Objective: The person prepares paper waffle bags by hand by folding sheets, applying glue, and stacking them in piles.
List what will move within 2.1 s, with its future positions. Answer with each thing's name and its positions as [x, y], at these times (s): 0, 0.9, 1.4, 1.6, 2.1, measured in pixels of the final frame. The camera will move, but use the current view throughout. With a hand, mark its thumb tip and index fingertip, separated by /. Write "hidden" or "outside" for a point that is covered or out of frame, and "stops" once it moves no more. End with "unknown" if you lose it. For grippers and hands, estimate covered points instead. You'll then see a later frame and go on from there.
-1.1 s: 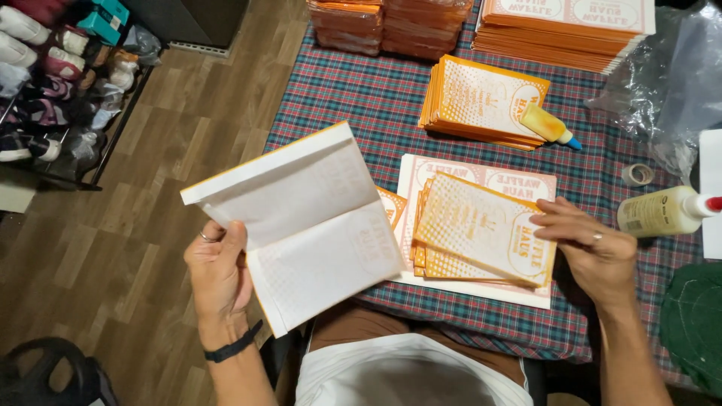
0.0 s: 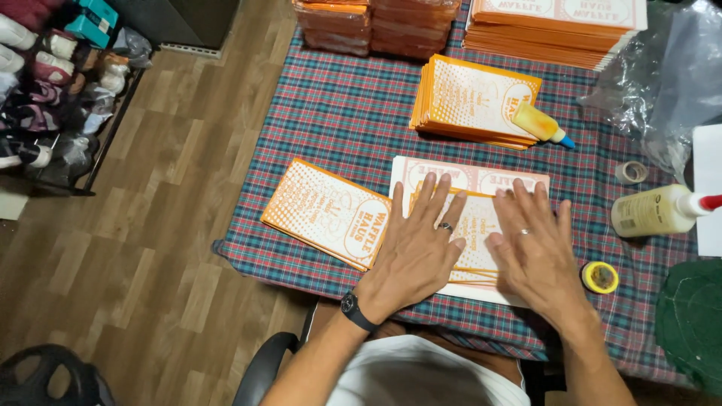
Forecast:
folded orange-printed waffle bag sheet: [331, 212] [328, 212] [312, 217] [323, 231] [410, 282]
left hand: [461, 238]/[462, 191] [324, 207]/[347, 180] [262, 214]/[270, 211] [252, 228]/[254, 219] [340, 260]/[335, 218]
right hand: [494, 237]/[499, 193] [462, 263]/[485, 202] [463, 255]/[467, 200] [420, 257]/[427, 203] [460, 259]/[455, 250]

